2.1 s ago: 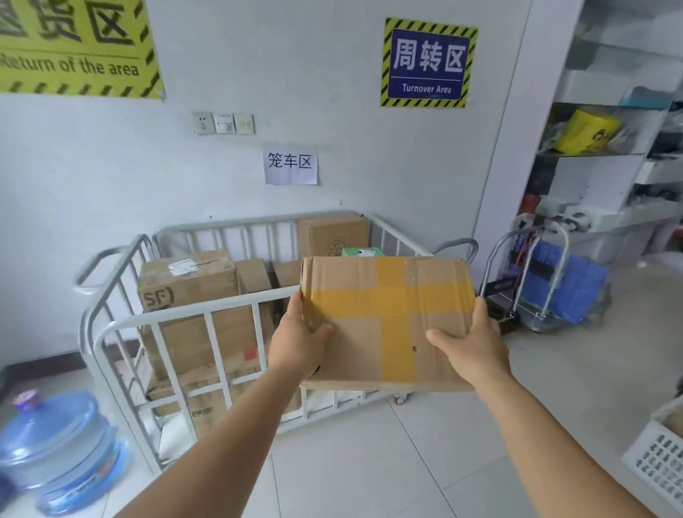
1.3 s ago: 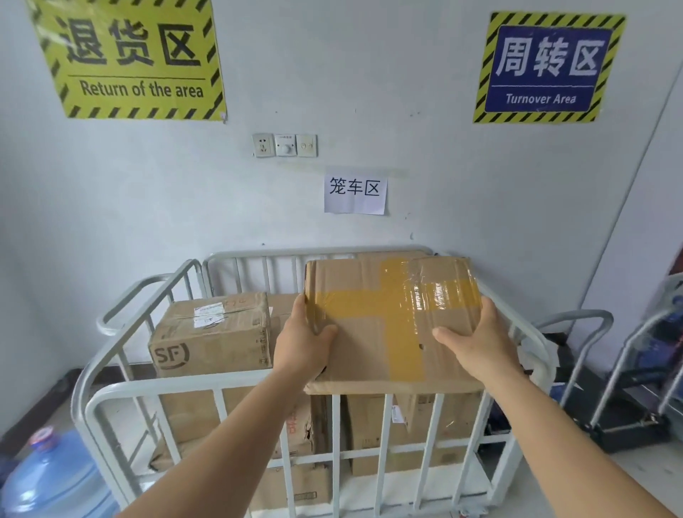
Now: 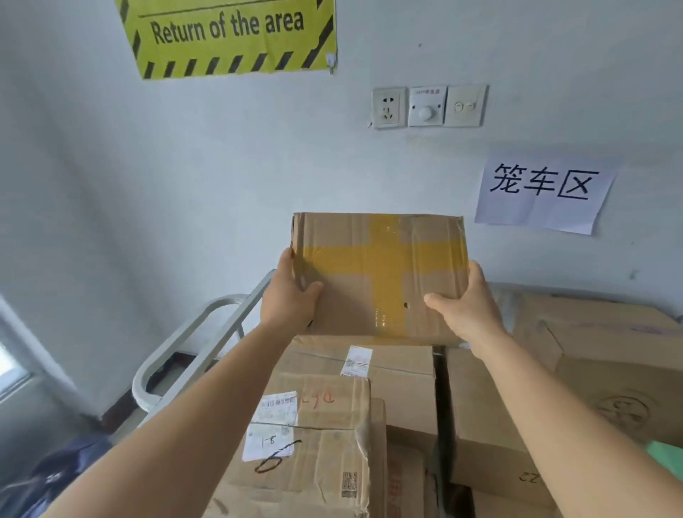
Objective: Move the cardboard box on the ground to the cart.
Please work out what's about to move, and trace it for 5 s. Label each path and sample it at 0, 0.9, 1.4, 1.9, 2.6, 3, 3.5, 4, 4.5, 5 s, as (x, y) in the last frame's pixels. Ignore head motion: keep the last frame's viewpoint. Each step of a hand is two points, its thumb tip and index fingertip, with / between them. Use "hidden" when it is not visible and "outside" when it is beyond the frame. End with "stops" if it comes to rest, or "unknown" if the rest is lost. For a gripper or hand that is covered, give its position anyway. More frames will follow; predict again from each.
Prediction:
cardboard box with yellow tape cross: (380, 278) (340, 338) (339, 346) (322, 345) (312, 334) stops
SF cardboard box with white label and handwriting: (299, 449) (299, 449) (299, 449) (299, 449) (299, 449) (299, 449) (317, 438) (417, 344) (421, 342) (409, 353)
left hand: (316, 280)/(288, 245) (304, 331)/(287, 316) (313, 334)/(296, 305) (301, 337)/(278, 322) (295, 342)/(272, 336) (264, 397)/(236, 380) (280, 403)/(252, 373) (369, 329)/(339, 308) (386, 331)/(355, 311) (382, 347)/(359, 327)
right hand: (425, 292)/(465, 258) (369, 324)/(387, 302) (361, 330)/(388, 315) (330, 333)/(362, 318) (310, 328)/(335, 310) (316, 365)/(343, 337) (360, 415)/(383, 400) (446, 321)/(464, 311) (443, 315)/(462, 295) (426, 340)/(444, 317)

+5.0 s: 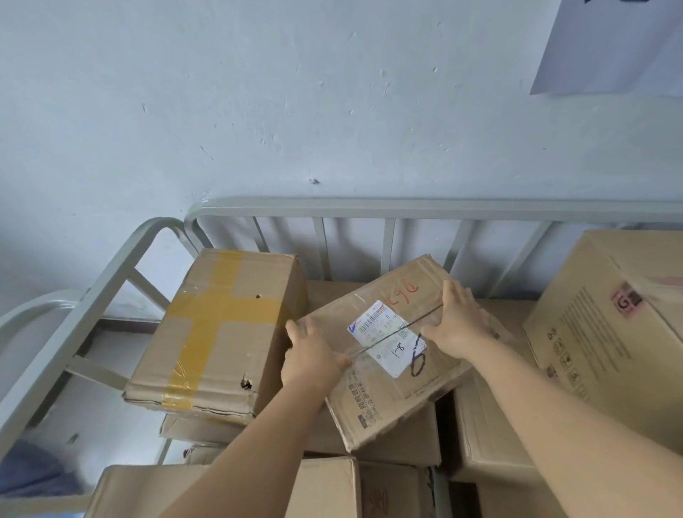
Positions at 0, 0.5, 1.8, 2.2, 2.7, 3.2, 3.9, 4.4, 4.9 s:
SF cardboard box with white label and handwriting: (393, 347) (384, 337) (348, 333) stops
large plain cardboard box: (213, 491) (213, 491) (213, 491) outside outside outside stops
cardboard box with pink tape and round logo: (614, 331) (614, 331) (614, 331) (614, 331) (614, 331) (614, 331) (614, 331) (614, 331) outside
left hand: (349, 353)/(307, 316) (351, 362)/(305, 324) outside/(133, 476) outside outside outside outside outside outside/(679, 350)
right hand: (420, 326)/(448, 280) (390, 357)/(434, 320) (311, 482)/(380, 405) outside outside outside outside outside outside

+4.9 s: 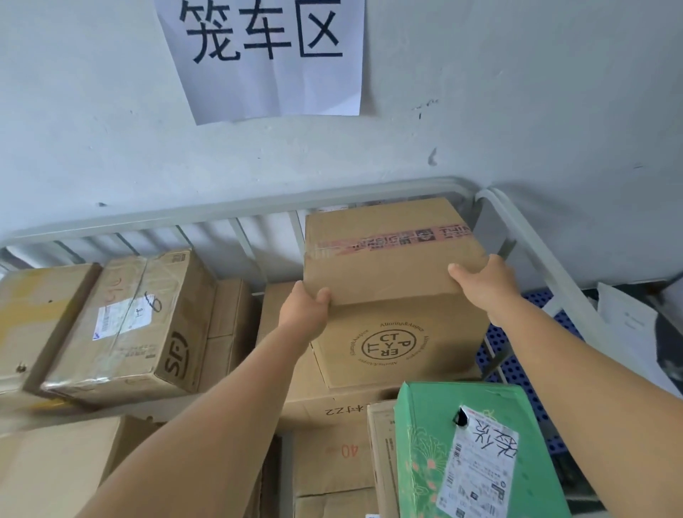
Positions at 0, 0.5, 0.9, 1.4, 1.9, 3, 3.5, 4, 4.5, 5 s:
cardboard box with pink tape and round logo: (393, 288) (316, 315) (264, 395) (234, 447) (244, 484) (276, 499) (275, 499) (320, 489) (323, 489) (301, 478)
green printed box: (475, 454) (475, 454) (475, 454) (475, 454) (475, 454) (475, 454) (475, 454) (475, 454) (475, 454) (485, 508)
left hand: (324, 286)/(317, 290) (227, 367)/(209, 370) outside outside outside outside outside outside outside/(216, 515) outside/(427, 493)
right hand: (450, 262)/(480, 261) (372, 286)/(390, 273) (300, 368)/(326, 325) (259, 418)/(280, 360) (270, 446)/(283, 376) (304, 438)/(290, 395) (326, 465)/(323, 395) outside/(336, 451) (331, 515)/(345, 440) (477, 498)/(531, 433)

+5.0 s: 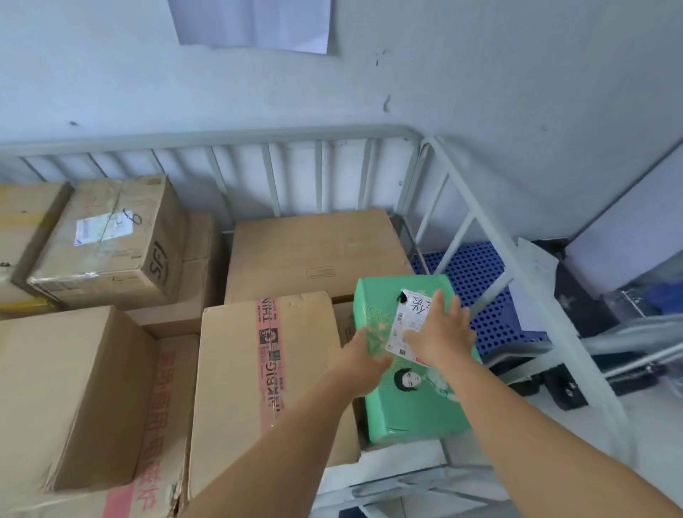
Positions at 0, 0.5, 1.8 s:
green printed box: (414, 358) (404, 274) (257, 231)
left hand: (390, 355)/(372, 333) (373, 288)/(364, 268) (253, 245)/(230, 220)
right hand: (406, 331)/(444, 288) (402, 270)/(431, 235) (272, 251)/(285, 215)

